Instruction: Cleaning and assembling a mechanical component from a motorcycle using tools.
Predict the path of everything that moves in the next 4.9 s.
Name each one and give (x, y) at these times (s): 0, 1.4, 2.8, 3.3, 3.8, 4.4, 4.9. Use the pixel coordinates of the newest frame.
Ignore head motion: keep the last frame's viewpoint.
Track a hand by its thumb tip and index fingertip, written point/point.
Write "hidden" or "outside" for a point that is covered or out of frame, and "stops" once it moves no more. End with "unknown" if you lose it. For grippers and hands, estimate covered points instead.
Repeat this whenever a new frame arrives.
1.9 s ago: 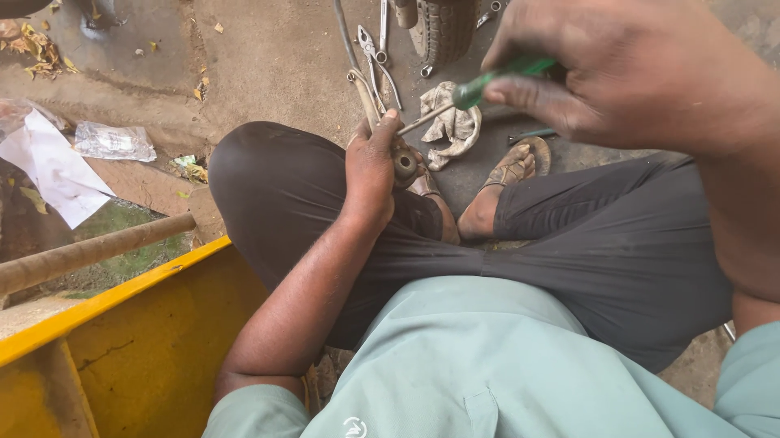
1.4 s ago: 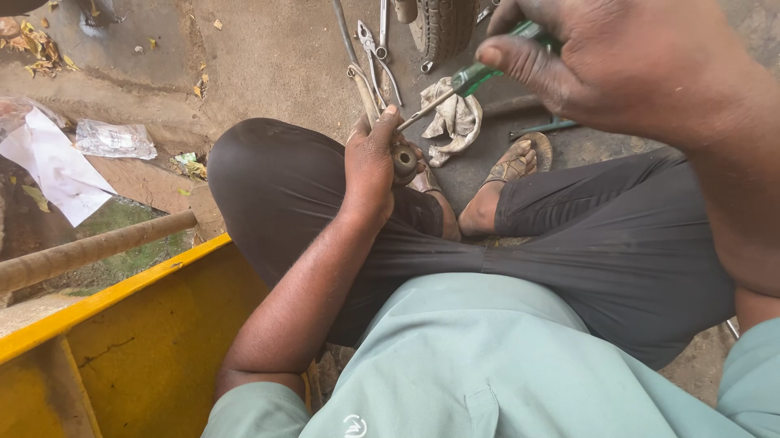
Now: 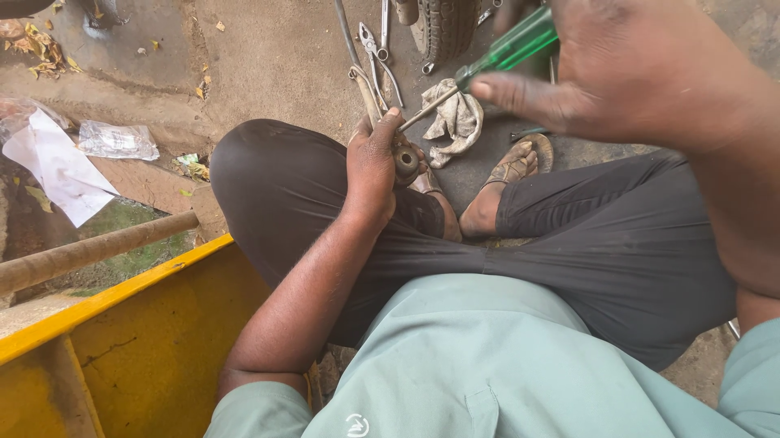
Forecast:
green-handled screwdriver: (481, 67) (517, 40) hidden hidden hidden hidden hidden
round metal speedometer drive housing: (407, 161) (413, 158) (423, 166) stops
cable with beige sleeve and wire loop: (367, 96) (373, 92) (386, 96) stops
left hand: (394, 110)/(397, 118) (395, 109)/(406, 118) (395, 116)/(417, 120) (397, 116)/(417, 126) (396, 117)/(416, 118) (396, 117)/(416, 124) (396, 116)/(416, 125)
right hand: (492, 77)/(516, 24) (504, 68)/(506, 57) (420, 123)/(435, 138) (422, 131)/(435, 134) (421, 130)/(434, 133) (417, 130)/(437, 142) (416, 132)/(431, 133)

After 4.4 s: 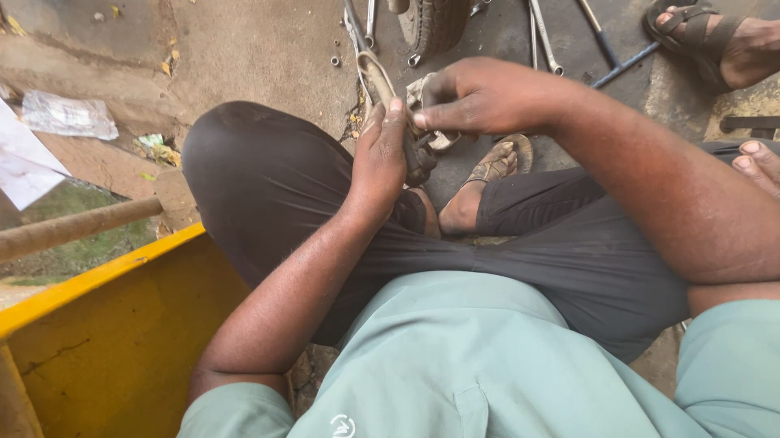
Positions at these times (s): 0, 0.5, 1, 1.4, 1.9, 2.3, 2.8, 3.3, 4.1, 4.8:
left hand: (392, 103)/(411, 113) (392, 103)/(411, 114) (396, 102)/(413, 113) (401, 99)/(417, 113) (398, 101)/(417, 110) (399, 101)/(418, 114) (398, 102)/(416, 113) (409, 106)/(419, 101) (393, 98)/(415, 104) (397, 97)/(410, 87)
right hand: (415, 119)/(434, 133) (415, 120)/(428, 123) (426, 111)/(437, 130) (427, 118)/(440, 127) (422, 111)/(438, 126) (423, 113)/(443, 129) (428, 129)/(438, 124) (422, 117)/(432, 115) (427, 102)/(432, 100) (418, 102)/(415, 98)

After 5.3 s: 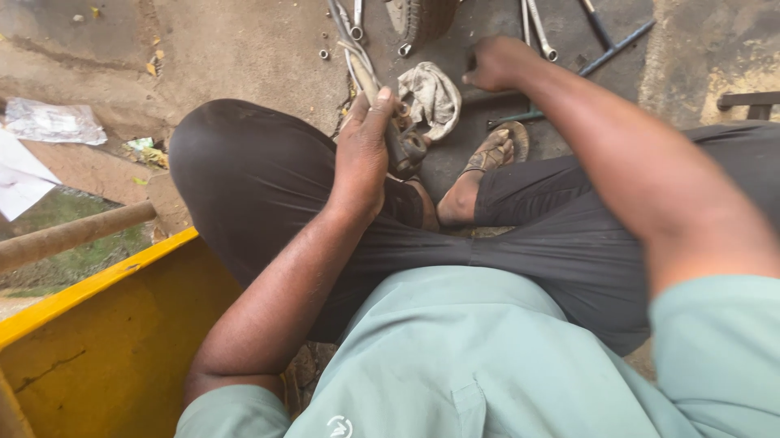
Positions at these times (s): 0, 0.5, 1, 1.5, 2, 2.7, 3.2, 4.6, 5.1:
round metal speedometer drive housing: (407, 148) (411, 137) (424, 121) (436, 121) (443, 150) (441, 124) (439, 132) (440, 116) (457, 110)
cable with beige sleeve and wire loop: (366, 78) (362, 61) (379, 54) (379, 69) (343, 60) (335, 55) (333, 54) hidden (344, 24)
left hand: (385, 92)/(399, 99) (382, 79)/(401, 88) (405, 77)/(418, 80) (404, 81)/(419, 84) (373, 72)/(388, 77) (354, 66)/(379, 71) (357, 67)/(376, 69) (346, 23)/(354, 28) outside/(328, 1)
right hand: (467, 80)/(472, 68) (476, 68)/(484, 45) (455, 104)/(452, 81) (419, 149)/(429, 107) (428, 173)/(450, 127) (444, 163)/(426, 99) (440, 166)/(421, 105) (448, 139)/(437, 82) (459, 137)/(453, 80)

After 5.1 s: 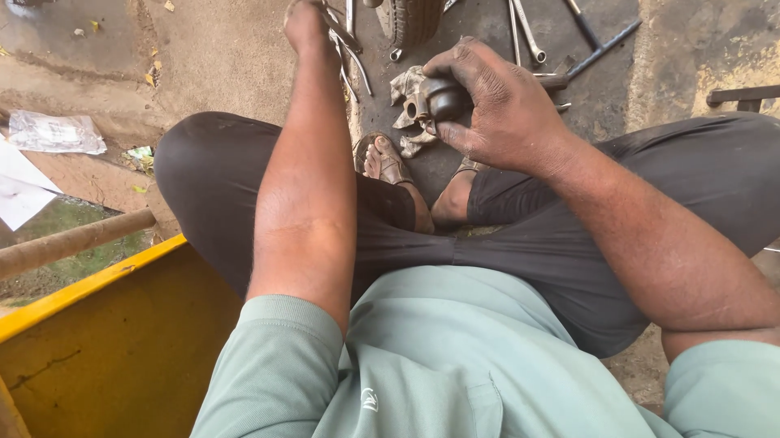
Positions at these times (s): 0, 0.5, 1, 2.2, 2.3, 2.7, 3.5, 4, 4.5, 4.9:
green-handled screwdriver: (509, 64) (509, 64) (509, 64) hidden hidden hidden hidden (613, 15) (546, 81) (621, 64)
round metal speedometer drive housing: (439, 102) (439, 98) (440, 99) (409, 73) (413, 70) (384, 41) (393, 51) (409, 25) (425, 30) (420, 37)
cable with beige sleeve and wire loop: (334, 24) (336, 21) (338, 16) outside stops
left hand: (311, 0)/(318, 1) outside outside/(311, 9) (383, 2)/(451, 35) (388, 3)/(457, 37) outside/(424, 3) (363, 1)/(418, 13) (388, 20)/outside (404, 34)/outside (438, 65)/outside
right hand: (442, 129)/(433, 72) (443, 129)/(431, 72) (443, 131)/(432, 73) (480, 62)/(486, 43) (464, 60)/(469, 43) (429, 69)/(431, 58) (463, 51)/(454, 34) (627, 15)/outside (463, 109)/(494, 40) (474, 69)/(484, 43)

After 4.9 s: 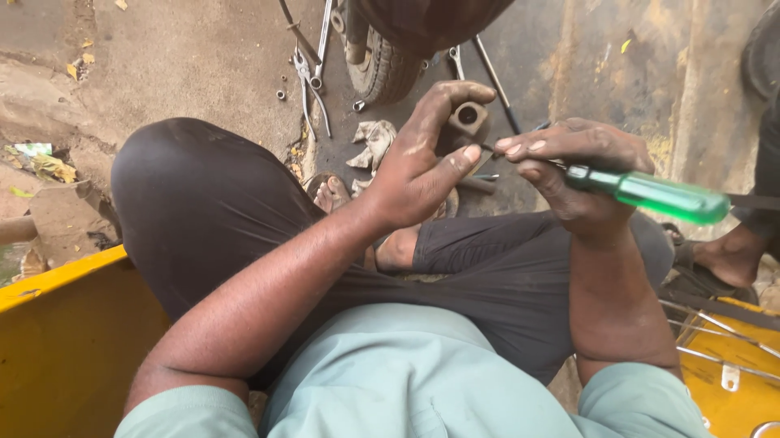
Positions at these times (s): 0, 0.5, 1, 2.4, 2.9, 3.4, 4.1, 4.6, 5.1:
green-handled screwdriver: (603, 181) (587, 162) (595, 151) (593, 148) (590, 148) (593, 143) (583, 143) (587, 141) (587, 136)
round metal speedometer drive housing: (463, 128) (450, 121) (452, 117) (452, 115) (449, 112) (452, 116) (451, 116) stops
left hand: (474, 151)/(480, 98) (467, 143)/(469, 83) (473, 142)/(470, 82) (474, 138)/(469, 83) (471, 136)/(466, 83) (469, 136)/(465, 86) (469, 140)/(468, 83) (467, 138)/(465, 82) (466, 130)/(459, 79)
right hand: (514, 164)/(526, 148) (522, 151)/(511, 145) (550, 130)/(531, 124) (547, 122)/(533, 120) (543, 126)/(529, 124) (545, 124)/(528, 123) (538, 121)/(521, 119) (541, 119)/(524, 122) (545, 118)/(526, 121)

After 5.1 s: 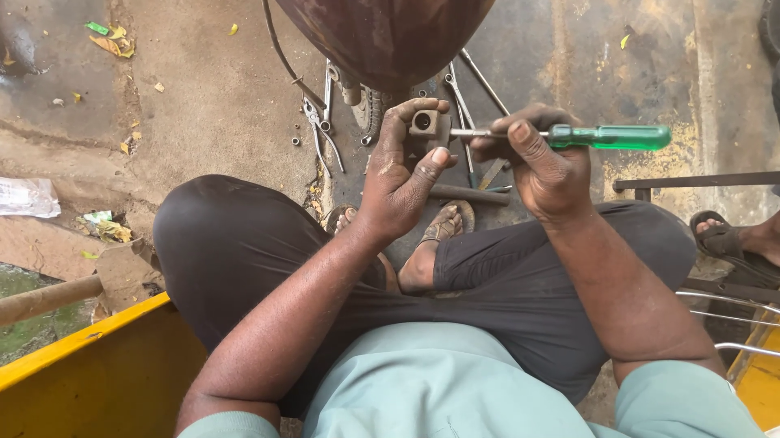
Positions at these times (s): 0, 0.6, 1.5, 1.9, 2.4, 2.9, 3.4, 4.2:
green-handled screwdriver: (561, 136) (565, 145) (563, 145) (558, 153) (569, 147) (559, 164) (559, 147) (547, 166)
round metal speedometer drive housing: (428, 131) (430, 126) (425, 132) (425, 140) (429, 141) (423, 128) (424, 137) (411, 128)
left hand: (445, 148)/(432, 103) (440, 147)/(432, 99) (444, 152)/(430, 109) (446, 160)/(435, 111) (447, 161)/(437, 115) (435, 148)/(427, 101) (442, 158)/(433, 111) (426, 148)/(416, 104)
right hand: (517, 126)/(500, 131) (511, 130)/(497, 132) (516, 136)/(499, 142) (507, 143)/(495, 152) (512, 130)/(499, 136) (505, 148)/(495, 154) (511, 139)/(501, 145) (487, 152)/(481, 158)

